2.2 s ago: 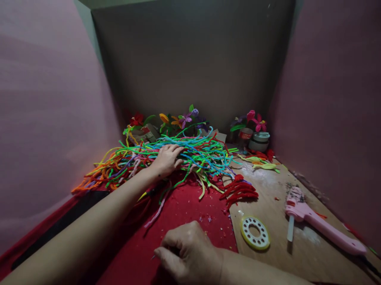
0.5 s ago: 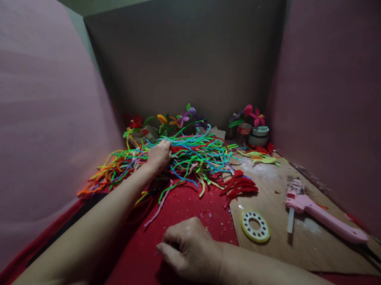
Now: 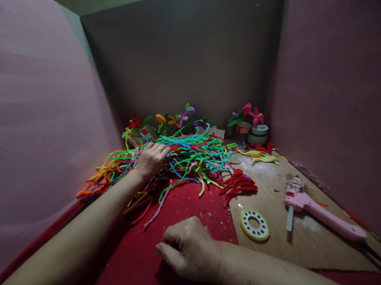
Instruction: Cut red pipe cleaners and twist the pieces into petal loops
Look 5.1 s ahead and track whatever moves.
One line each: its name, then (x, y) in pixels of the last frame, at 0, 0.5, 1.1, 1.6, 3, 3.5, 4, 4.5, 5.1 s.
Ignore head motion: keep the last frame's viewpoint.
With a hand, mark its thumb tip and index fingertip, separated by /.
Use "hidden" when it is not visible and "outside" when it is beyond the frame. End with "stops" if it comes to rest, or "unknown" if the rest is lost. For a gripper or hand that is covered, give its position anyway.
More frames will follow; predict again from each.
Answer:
red pipe cleaner: (177, 147) (172, 148) (148, 141) (195, 177) (187, 213) (197, 222) (171, 200) (198, 167) (232, 184)
scissors with yellow and orange handles: (141, 206) (141, 206) (141, 206) (141, 206) (141, 206) (141, 206) (141, 206) (141, 206) (144, 199)
left hand: (167, 154)/(169, 152) (161, 156)/(165, 155) (122, 145)/(124, 144) (185, 182)/(182, 193) (167, 186)/(175, 191) (175, 178)/(176, 182) (142, 162)/(145, 163) (162, 171)/(160, 170) (157, 196)/(152, 193)
right hand: (161, 249)/(169, 255) (159, 249)/(169, 256) (160, 249)/(169, 256) (190, 182)/(183, 181) (187, 184)/(186, 194) (175, 202)/(176, 211) (175, 208)/(169, 213) (188, 187)/(182, 180) (191, 183)/(192, 188)

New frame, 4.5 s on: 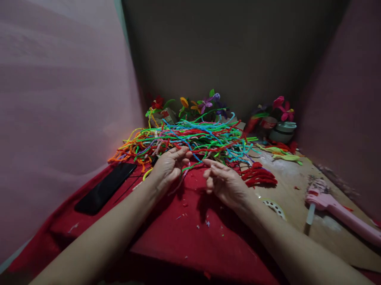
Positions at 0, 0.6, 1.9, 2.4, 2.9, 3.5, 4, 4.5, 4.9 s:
red pipe cleaner: (223, 150) (258, 171) (248, 170) (252, 169) (266, 180) (241, 163) (241, 163) (239, 161) (237, 164)
scissors with yellow and orange handles: (149, 173) (171, 170) (185, 183) (177, 183) (186, 174) stops
left hand: (186, 150)/(184, 149) (180, 171)/(174, 168) (187, 186)/(195, 174) (185, 185)/(185, 181) (201, 179)/(199, 165) stops
right hand: (213, 166)/(206, 160) (215, 164)/(214, 169) (211, 167)/(210, 173) (210, 169)/(209, 172) (207, 176)/(205, 172) (205, 176)/(205, 174) (208, 175)/(210, 171) (209, 177)/(213, 171) (209, 173)/(210, 170)

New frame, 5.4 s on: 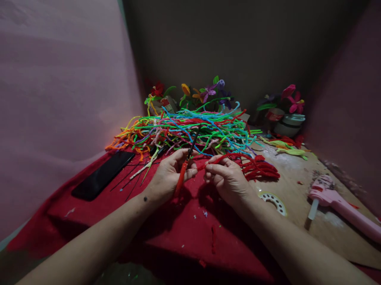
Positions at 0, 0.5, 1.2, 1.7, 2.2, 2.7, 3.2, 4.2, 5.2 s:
red pipe cleaner: (238, 155) (246, 150) (245, 152) (246, 152) (245, 152) (240, 150) (238, 149) (235, 146) (239, 150)
scissors with yellow and orange handles: (186, 164) (186, 174) (187, 177) (189, 177) (189, 178) (177, 160) (187, 164) (182, 161) (183, 165)
left hand: (202, 172)/(199, 156) (182, 180)/(191, 165) (182, 185)/(192, 172) (185, 185)/(194, 174) (186, 185)/(193, 176) (191, 169)/(189, 157) (203, 175)/(200, 159) (199, 170)/(197, 156) (192, 172)/(195, 157)
right hand: (209, 167)/(213, 163) (214, 162)/(219, 158) (215, 164)/(220, 158) (215, 164)/(222, 157) (215, 162)/(223, 157) (210, 168)/(216, 158) (204, 172)/(210, 167) (204, 170)/(205, 168) (209, 163)/(209, 162)

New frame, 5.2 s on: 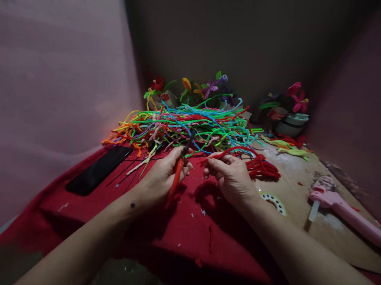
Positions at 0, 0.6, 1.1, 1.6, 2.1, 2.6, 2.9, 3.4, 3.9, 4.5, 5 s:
red pipe cleaner: (241, 148) (243, 146) (243, 146) (244, 147) (243, 145) (242, 145) (243, 145) (247, 145) (233, 131) (241, 157) (235, 155)
scissors with yellow and orange handles: (182, 162) (183, 172) (184, 173) (186, 174) (185, 175) (184, 175) (184, 175) (163, 162) (152, 163) stops
left hand: (191, 169)/(195, 154) (180, 180)/(190, 166) (180, 181)/(188, 167) (180, 183)/(190, 168) (182, 185)/(189, 175) (180, 182)/(188, 171) (178, 182)/(186, 172) (164, 162)/(162, 158) (206, 166)/(206, 169) (202, 166)/(199, 171) (193, 168)/(187, 179)

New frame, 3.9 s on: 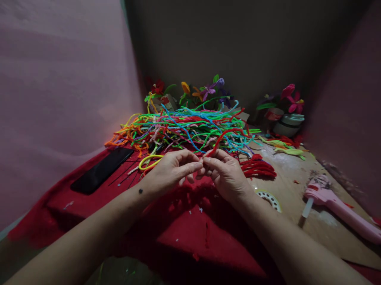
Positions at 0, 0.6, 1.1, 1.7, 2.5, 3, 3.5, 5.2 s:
red pipe cleaner: (227, 131) (235, 156) (230, 154) (232, 153) (233, 150) (232, 149) (232, 150) (231, 156)
scissors with yellow and orange handles: (151, 162) (151, 162) (151, 162) (161, 163) (174, 176) (177, 176) (177, 176) (159, 161)
left hand: (202, 165)/(203, 168) (199, 165)/(196, 169) (191, 167)/(185, 177) (160, 162)/(158, 159) (163, 186)/(177, 170) (170, 185)/(182, 171) (170, 184)/(181, 170) (159, 163)/(156, 161)

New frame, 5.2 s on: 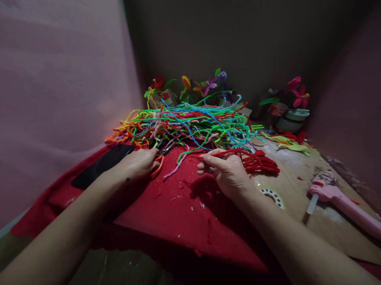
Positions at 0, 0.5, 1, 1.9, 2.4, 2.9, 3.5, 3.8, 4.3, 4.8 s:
red pipe cleaner: (233, 151) (237, 152) (239, 151) (238, 153) (199, 145) (199, 150) (200, 169) (196, 182) (193, 165) (193, 158)
scissors with yellow and orange handles: (159, 158) (143, 163) stops
left hand: (160, 160)/(156, 158) (225, 252)/(233, 225) (167, 205)/(179, 201) (199, 158)/(203, 164) (171, 133)/(173, 134) (175, 129)/(176, 131) (189, 132)/(192, 134) (208, 152)/(212, 151) (193, 133)/(189, 139) (188, 132)/(184, 134)
right hand: (205, 156)/(209, 158) (210, 155)/(216, 156) (208, 158)/(213, 156) (203, 159)/(204, 157) (225, 138)/(221, 144) (229, 139)/(221, 138) (225, 139)/(212, 135) (216, 145)/(202, 147) (200, 160)/(198, 163) (196, 165)/(199, 165)

